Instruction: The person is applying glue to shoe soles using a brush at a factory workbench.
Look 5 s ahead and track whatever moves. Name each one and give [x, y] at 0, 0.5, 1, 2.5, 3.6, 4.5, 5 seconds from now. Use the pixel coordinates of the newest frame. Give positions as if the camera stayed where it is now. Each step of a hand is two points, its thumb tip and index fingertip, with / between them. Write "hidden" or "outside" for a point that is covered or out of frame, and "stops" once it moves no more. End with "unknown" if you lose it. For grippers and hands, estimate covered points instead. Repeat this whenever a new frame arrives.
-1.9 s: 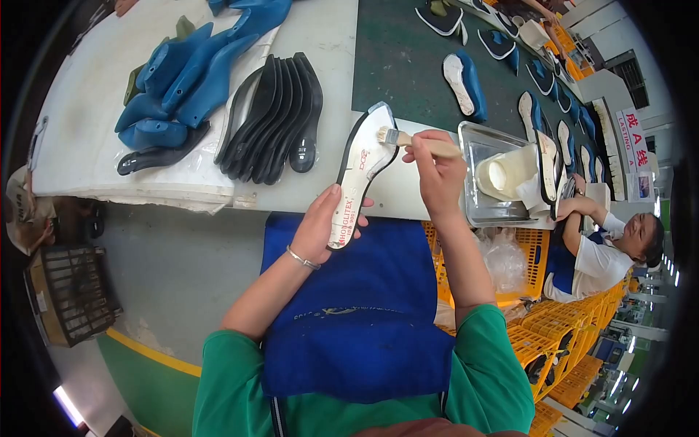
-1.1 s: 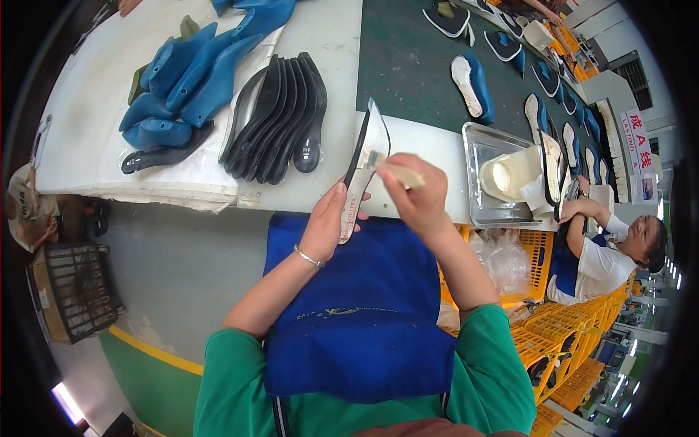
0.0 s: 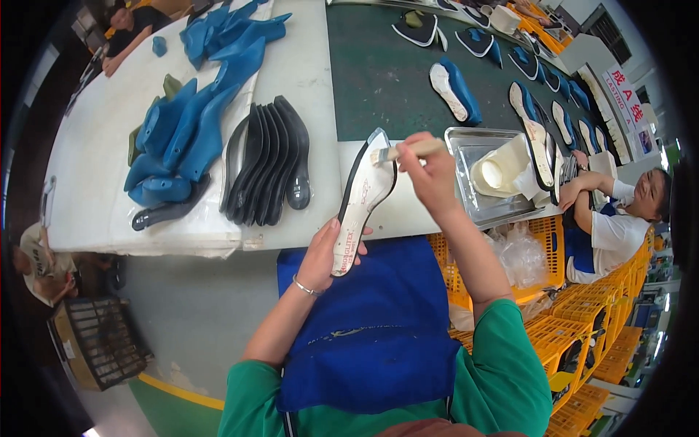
wooden glue brush: [406, 151] [408, 180] [453, 119] [438, 173] [527, 263] [516, 316] [524, 240]
black-edged white shoe sole: [364, 197] [360, 195] [364, 189] [367, 166] stops
left hand: [336, 219]/[359, 218] [327, 218]/[353, 218] [331, 215]/[354, 213] [212, 152]/[235, 142] [375, 194]/[387, 182] [361, 189]/[364, 176] [269, 169]/[276, 155]
right hand: [399, 148]/[403, 156] [405, 176]/[403, 176] [456, 112]/[450, 116] [437, 178]/[437, 164] [519, 267]/[531, 253] [505, 312]/[503, 314] [516, 233]/[511, 227]

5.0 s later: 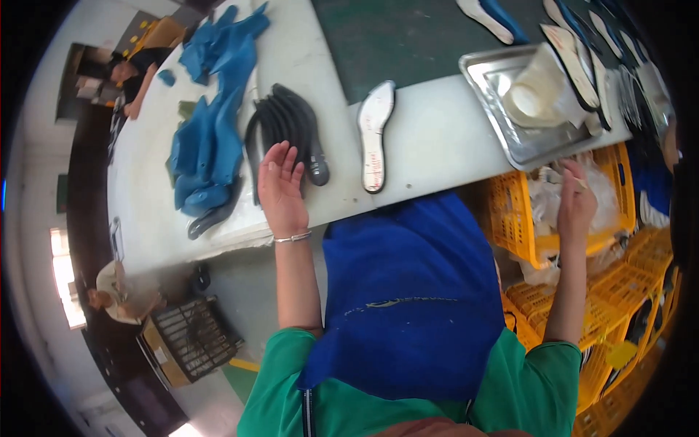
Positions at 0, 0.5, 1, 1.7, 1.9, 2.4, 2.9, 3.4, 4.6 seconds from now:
wooden glue brush: [576, 180] [429, 89] [429, 97] [424, 97] [424, 95] [428, 90] [427, 91] [429, 92] [426, 84]
black-edged white shoe sole: [375, 133] [375, 133] [375, 133] [375, 133] [375, 133] [375, 133] [373, 122] [359, 52] [393, 31]
blue shoe last: [235, 68] [235, 68] [242, 65] [380, 18] [400, 26] [412, 26] stops
left hand: [268, 162]/[274, 146] [228, 125]/[214, 122] [236, 86]/[218, 84] [385, 52]/[381, 26] [405, 55]/[397, 36] [350, 87]/[343, 86] [379, 153]/[359, 143] [364, 67]/[358, 68] [264, 175]/[254, 175]
right hand: [564, 171]/[559, 164] [427, 115]/[417, 88] [428, 122]/[421, 95] [420, 122]/[417, 95] [417, 122]/[418, 93] [419, 116]/[421, 88] [419, 116]/[420, 89] [420, 118]/[422, 90] [428, 109]/[420, 84]

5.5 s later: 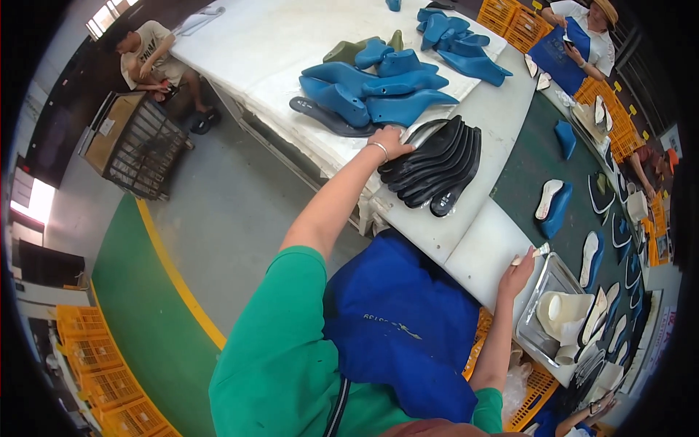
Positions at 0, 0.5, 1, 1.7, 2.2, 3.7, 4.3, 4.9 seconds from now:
wooden glue brush: [531, 256] [537, 258] [509, 205] [547, 274] [564, 338] [549, 265] [561, 261] [564, 268]
black-edged white shoe sole: [415, 137] [412, 114] [364, 82] [399, 99] [480, 204] [497, 267] [500, 263] [500, 252]
left hand: [412, 147]/[399, 138] [402, 129]/[404, 128] [358, 95]/[387, 99] [393, 114]/[398, 102] [470, 202]/[478, 201] [472, 274]/[482, 263] [469, 270]/[481, 261] [467, 260]/[479, 253]
right hand: [516, 257]/[530, 247] [527, 258]/[540, 248] [503, 197]/[500, 190] [553, 278]/[553, 273] [568, 340]/[565, 338] [548, 259]/[546, 261] [564, 255]/[560, 259] [570, 262]/[563, 264]

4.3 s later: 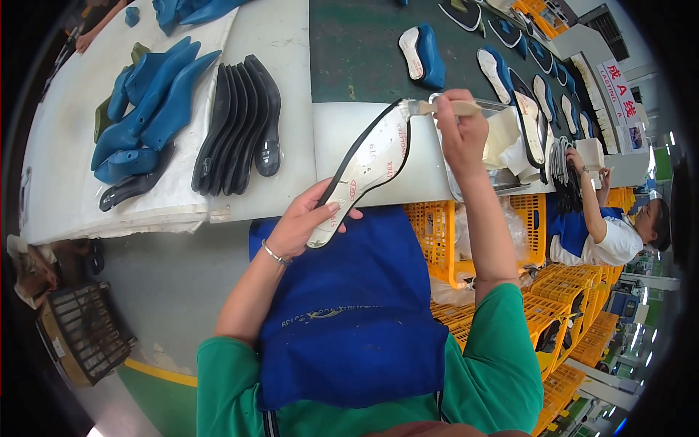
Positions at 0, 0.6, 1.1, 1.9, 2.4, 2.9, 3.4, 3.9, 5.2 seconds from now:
wooden glue brush: [442, 108] [450, 116] [444, 97] [401, 154] [393, 143] [384, 150] [396, 120] [404, 135] [451, 93]
black-edged white shoe sole: [365, 169] [354, 159] [355, 158] [343, 161] [347, 163] [346, 163] [350, 167] [351, 164] [341, 152]
left hand: [338, 204]/[349, 179] [327, 197]/[339, 173] [331, 195]/[343, 171] [334, 183]/[340, 160] [341, 186]/[344, 161] [342, 188]/[344, 163] [342, 190]/[345, 165] [338, 194]/[341, 169] [320, 193]/[328, 167]
right hand: [440, 100]/[439, 106] [452, 105]/[445, 112] [453, 85]/[444, 90] [402, 143]/[400, 147] [388, 137]/[389, 137] [370, 153]/[378, 152] [384, 118]/[389, 123] [401, 128]/[400, 134] [462, 85]/[455, 89]

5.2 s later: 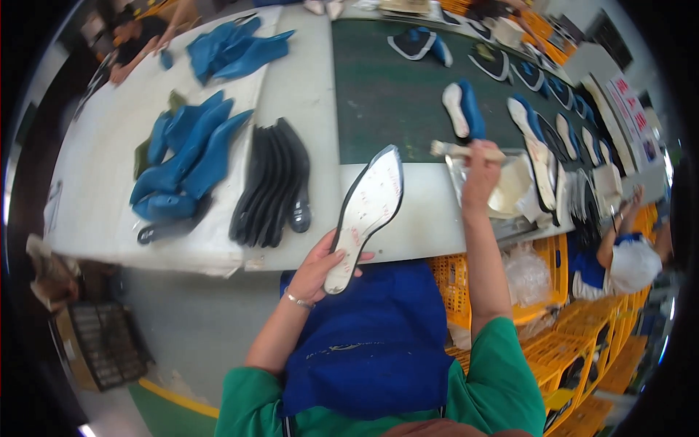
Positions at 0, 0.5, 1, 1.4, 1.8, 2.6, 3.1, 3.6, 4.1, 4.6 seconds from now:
wooden glue brush: [466, 152] [381, 235] [419, 238] [414, 231] [417, 227] [436, 218] [369, 126] [379, 142] [413, 175] [398, 161]
black-edged white shoe sole: [366, 215] [346, 179] [401, 189] [401, 180] [408, 179] [434, 176] [362, 96] [376, 108] stops
blue shoe last: [214, 157] [214, 157] [214, 157] [245, 106] [297, 72] [381, 105] [394, 108] stops
left hand: [347, 250]/[355, 226] [337, 205]/[346, 183] [219, 185]/[209, 160] [238, 150]/[239, 120] [306, 94]/[305, 76] [373, 142]/[373, 116] [365, 233]/[366, 207] [377, 243]/[377, 219] stops
right hand: [475, 144]/[470, 148] [359, 233]/[356, 223] [404, 220]/[403, 218] [397, 222]/[396, 218] [403, 222]/[402, 217] [419, 217]/[418, 214] [367, 131]/[374, 130] [378, 142]/[383, 141] [405, 169]/[407, 167] [401, 161]/[403, 160]

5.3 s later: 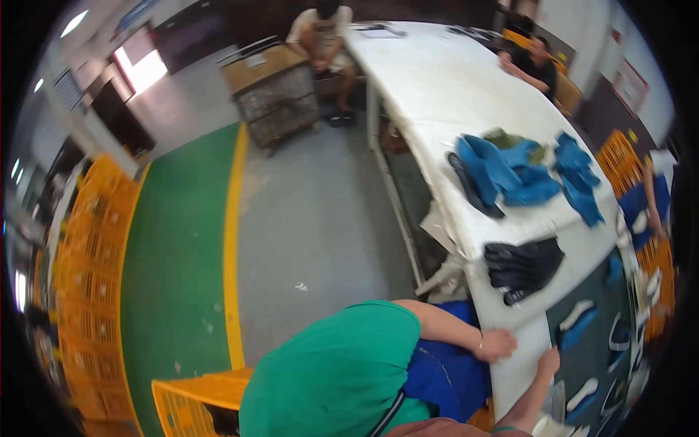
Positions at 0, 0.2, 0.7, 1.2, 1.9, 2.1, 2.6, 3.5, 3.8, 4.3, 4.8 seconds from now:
blue shoe last: [533, 191] [533, 191] [533, 191] [533, 191] [533, 191] [533, 191] [538, 210] [566, 260] stops
blue shoe last: [530, 175] [530, 175] [530, 175] [530, 175] [530, 175] [530, 175] [530, 175] [538, 184] [545, 197] [555, 236] [555, 236]
left hand: [492, 363]/[506, 354] [474, 367]/[497, 358] [476, 361]/[501, 355] [471, 365]/[490, 359] [512, 273]/[523, 265] [515, 215]/[518, 192] [531, 214]/[526, 201] [529, 177]/[527, 161] [542, 208]/[537, 194] [546, 174]/[544, 160] [548, 175]/[548, 167]
right hand: [550, 348]/[552, 347] [551, 349]/[552, 346] [553, 351]/[553, 351] [550, 351]/[553, 347] [544, 356]/[544, 356] [541, 354]/[542, 354] [536, 358]/[540, 356] [534, 359]/[538, 359] [532, 363]/[537, 363] [534, 374]/[540, 367] [534, 374]/[541, 365]

